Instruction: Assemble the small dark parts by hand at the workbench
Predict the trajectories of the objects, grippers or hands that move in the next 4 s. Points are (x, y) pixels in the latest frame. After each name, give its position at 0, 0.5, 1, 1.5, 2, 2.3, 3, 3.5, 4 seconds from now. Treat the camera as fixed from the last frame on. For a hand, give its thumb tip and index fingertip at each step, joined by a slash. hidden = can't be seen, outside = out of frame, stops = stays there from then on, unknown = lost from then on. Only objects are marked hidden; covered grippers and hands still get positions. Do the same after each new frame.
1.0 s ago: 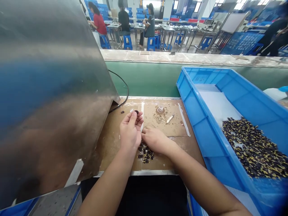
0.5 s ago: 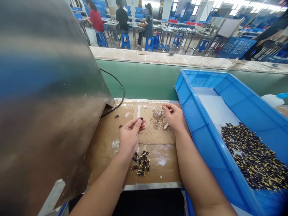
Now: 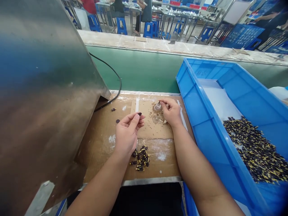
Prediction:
small black and yellow part: (159, 103) (159, 103) (173, 95) (159, 113) (151, 120) (152, 121) (145, 120) stops
left hand: (140, 115)/(140, 114) (141, 116)/(140, 114) (135, 114)/(134, 113) (140, 117)/(136, 113) (141, 118)/(140, 116) (143, 121)/(143, 115) (138, 118)/(137, 117) (140, 119)/(139, 118) (141, 120)/(140, 119)
right hand: (162, 102)/(159, 101) (162, 102)/(159, 101) (172, 98)/(169, 94) (163, 111)/(162, 110) (154, 118)/(153, 117) (154, 120)/(153, 119) (148, 125)/(147, 118) (148, 126)/(144, 120) (149, 126)/(145, 122)

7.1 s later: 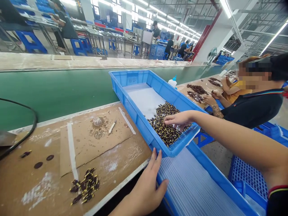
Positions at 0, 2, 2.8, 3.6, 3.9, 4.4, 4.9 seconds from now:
handful of black and yellow parts: hidden (169, 138) (131, 99) (81, 175) (86, 172) (98, 167) (106, 165)
left hand: (164, 182)/(159, 153) (161, 182)/(160, 153) (93, 207)/(91, 193) (107, 180)/(67, 170) (106, 178)/(80, 161) (106, 179)/(92, 154) (112, 180)/(100, 150)
right hand: (165, 125)/(165, 126) (155, 143)/(149, 136) (129, 108)/(127, 102) (83, 183)/(73, 172) (86, 183)/(77, 170) (96, 185)/(91, 163) (115, 189)/(107, 153)

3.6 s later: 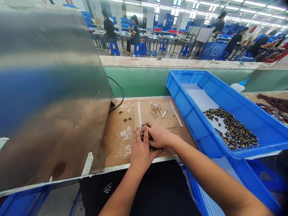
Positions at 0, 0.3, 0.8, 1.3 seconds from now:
handful of black and yellow parts: (148, 136) (150, 135) (157, 136) (161, 138)
left hand: (159, 148)/(146, 127) (158, 147)/(151, 126) (158, 148)/(155, 126) (163, 150)/(158, 126)
right hand: (148, 141)/(143, 132) (150, 142)/(146, 131) (157, 146)/(153, 131) (167, 157)/(164, 130)

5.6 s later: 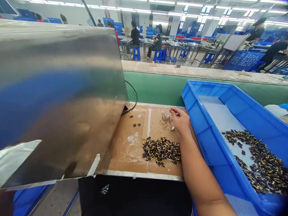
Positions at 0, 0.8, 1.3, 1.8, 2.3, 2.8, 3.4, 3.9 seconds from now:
dark round disc: hidden hidden (152, 127) (156, 116) (158, 120) stops
small black and yellow part: (171, 110) (168, 113) (168, 112) (178, 111) (165, 123) (169, 126) (163, 122) (162, 122)
right hand: (172, 111)/(171, 108) (170, 113)/(167, 111) (172, 112)/(168, 109) (180, 112)/(179, 110) (167, 121)/(166, 121) (170, 124)/(170, 123) (165, 127)/(165, 122) (164, 127)/(164, 122)

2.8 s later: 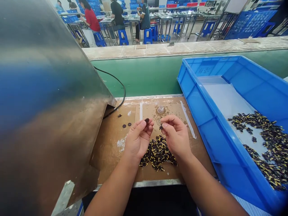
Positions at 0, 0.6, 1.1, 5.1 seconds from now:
small black and yellow part: (161, 127) (152, 124) (151, 123) hidden
right hand: (163, 124)/(162, 123) (155, 130)/(154, 124) (155, 129)/(153, 124) (175, 162)/(172, 160)

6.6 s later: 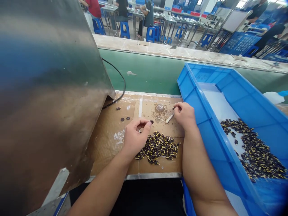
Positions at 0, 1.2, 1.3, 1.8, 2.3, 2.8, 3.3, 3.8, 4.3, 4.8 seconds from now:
dark round disc: (151, 122) (149, 120) (148, 120) (148, 119) (149, 118) (146, 116) (144, 116) (139, 117) (140, 118) (144, 120)
small black and yellow part: (174, 108) (162, 104) (162, 104) (172, 95) (162, 109) (155, 120) (155, 121) (149, 120) (145, 120) (147, 121)
left hand: (150, 123)/(151, 124) (150, 121)/(148, 117) (150, 121)/(148, 117) (149, 120)/(146, 116) (150, 121)/(148, 117) (146, 121)/(146, 117) (146, 120)/(143, 117) (140, 120)/(136, 119) (141, 121)/(138, 119) (145, 123)/(140, 120)
right hand: (176, 107)/(173, 107) (165, 104)/(162, 102) (164, 104)/(162, 102) (172, 99)/(169, 96) (164, 109)/(163, 108) (157, 120)/(156, 118) (157, 120)/(156, 118) (152, 122)/(152, 117) (147, 125)/(146, 118) (151, 126)/(147, 120)

